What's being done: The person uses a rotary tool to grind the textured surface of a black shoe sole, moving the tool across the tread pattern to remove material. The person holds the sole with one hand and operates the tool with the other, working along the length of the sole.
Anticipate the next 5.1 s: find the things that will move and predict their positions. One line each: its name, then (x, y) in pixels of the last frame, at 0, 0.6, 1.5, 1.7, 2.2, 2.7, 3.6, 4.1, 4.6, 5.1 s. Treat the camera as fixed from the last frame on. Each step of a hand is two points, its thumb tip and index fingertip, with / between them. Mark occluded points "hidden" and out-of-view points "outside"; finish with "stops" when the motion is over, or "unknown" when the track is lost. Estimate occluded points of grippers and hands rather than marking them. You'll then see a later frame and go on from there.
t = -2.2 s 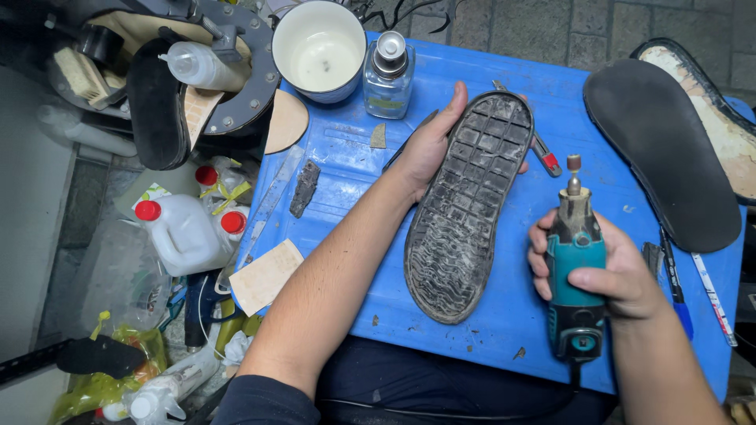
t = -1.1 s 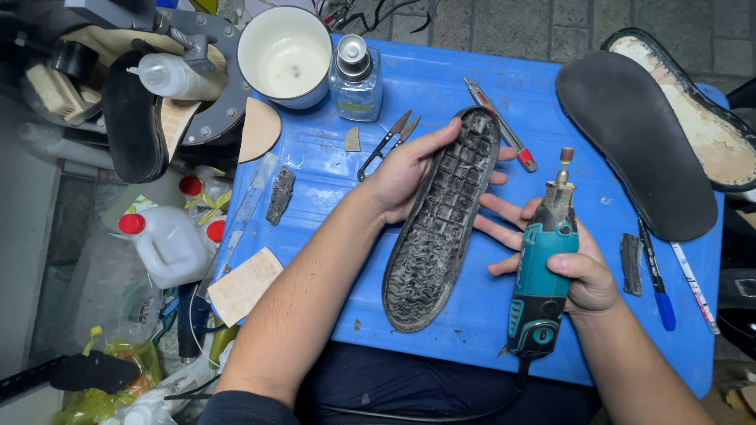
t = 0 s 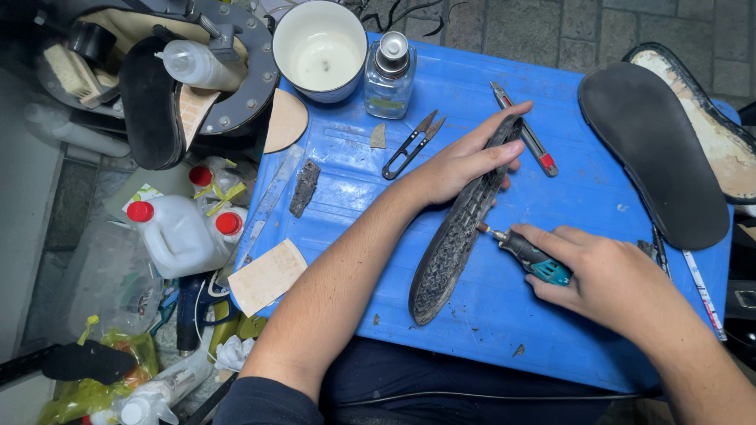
teal corded rotary tool: (561, 272) (550, 286) (548, 291) (548, 296) (546, 289) (541, 304) (540, 306) (538, 301) (537, 309) (548, 291)
right hand: (530, 287)/(512, 227) (525, 302)/(503, 242) (525, 306)/(500, 250) (522, 310)/(498, 253) (520, 304)/(502, 244) (518, 316)/(495, 258) (517, 315)/(495, 257) (514, 313)/(494, 253) (513, 315)/(492, 259) (520, 300)/(502, 243)

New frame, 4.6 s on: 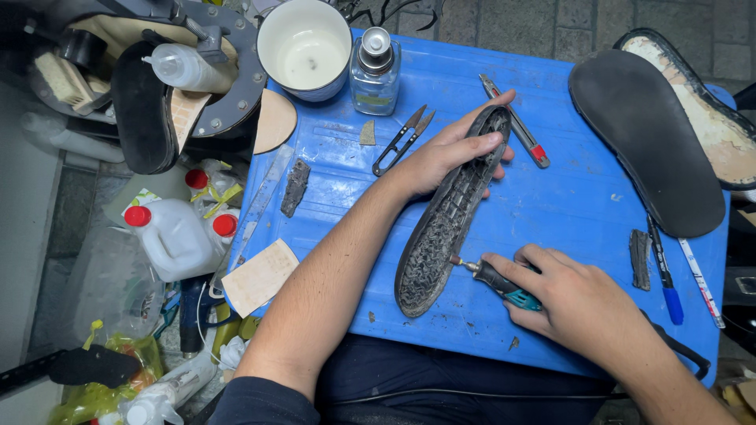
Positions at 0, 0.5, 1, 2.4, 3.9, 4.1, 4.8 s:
teal corded rotary tool: (530, 302) (541, 284) (539, 289) (543, 280) (545, 273) (544, 271) (541, 277)
left hand: (498, 136)/(510, 93) (500, 139)/(512, 94) (497, 135)/(514, 97) (494, 134)/(512, 96) (508, 145)/(518, 89) (509, 145)/(523, 92) (513, 155)/(526, 91)
right hand: (508, 309)/(484, 254) (513, 294)/(494, 237) (517, 303)/(494, 246) (517, 294)/(496, 237) (524, 288)/(505, 232) stops

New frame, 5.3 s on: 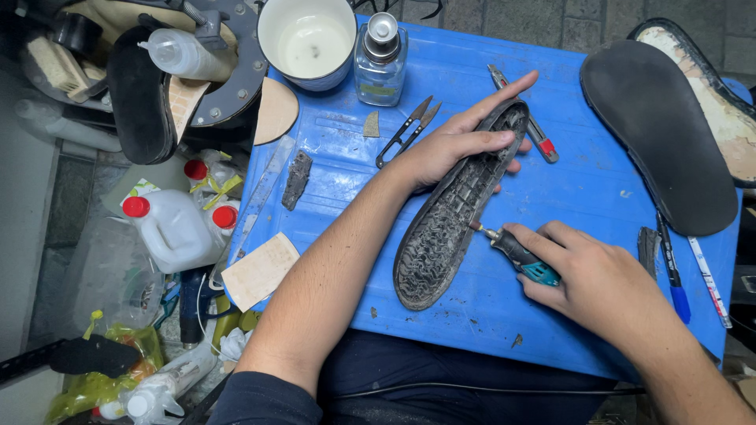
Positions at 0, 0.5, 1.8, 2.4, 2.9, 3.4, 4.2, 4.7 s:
black textured shoe sole: (459, 207) (457, 202) (460, 201) (461, 202) (462, 205) (470, 182) stops
teal corded rotary tool: (548, 275) (544, 291) (540, 295) (540, 303) (610, 277) (599, 251) (591, 251) (589, 237)
left hand: (515, 140)/(527, 75) (505, 124)/(523, 72) (515, 118)/(520, 66) (513, 122)/(519, 72) (501, 153)/(513, 105) (461, 268)/(471, 201) (483, 289)/(506, 238) outside
right hand: (522, 288)/(506, 227) (528, 307)/(502, 250) (524, 312)/(500, 256) (519, 317)/(493, 259) (584, 276)/(573, 219) (613, 224)/(576, 188) (590, 235)/(578, 183) (588, 222)/(581, 179)

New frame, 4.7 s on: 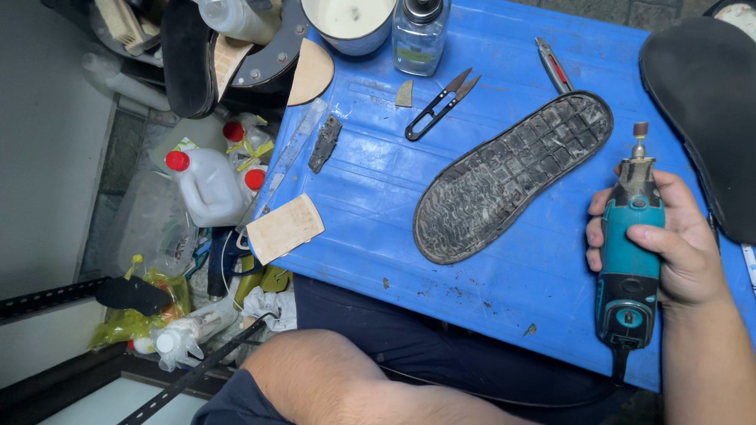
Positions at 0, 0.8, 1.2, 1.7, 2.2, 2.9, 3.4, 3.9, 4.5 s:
black textured shoe sole: (510, 178) (518, 200) (500, 198) (499, 185) stops
teal corded rotary tool: (632, 247) (629, 262) (635, 275) (605, 275) (596, 280) (585, 290) (581, 293) (577, 296) (572, 305)
left hand: outside (531, 214)/(520, 145) (519, 177)/(533, 167) (516, 169)/(523, 149) (515, 166)/(524, 148) stops
right hand: (633, 230)/(631, 185) (638, 238)/(623, 184) (628, 261)/(617, 194) (561, 287)/(562, 213) (551, 293)/(556, 215) (546, 302)/(542, 223) (540, 304)/(539, 226) (530, 306)/(538, 229) (528, 311)/(531, 235)

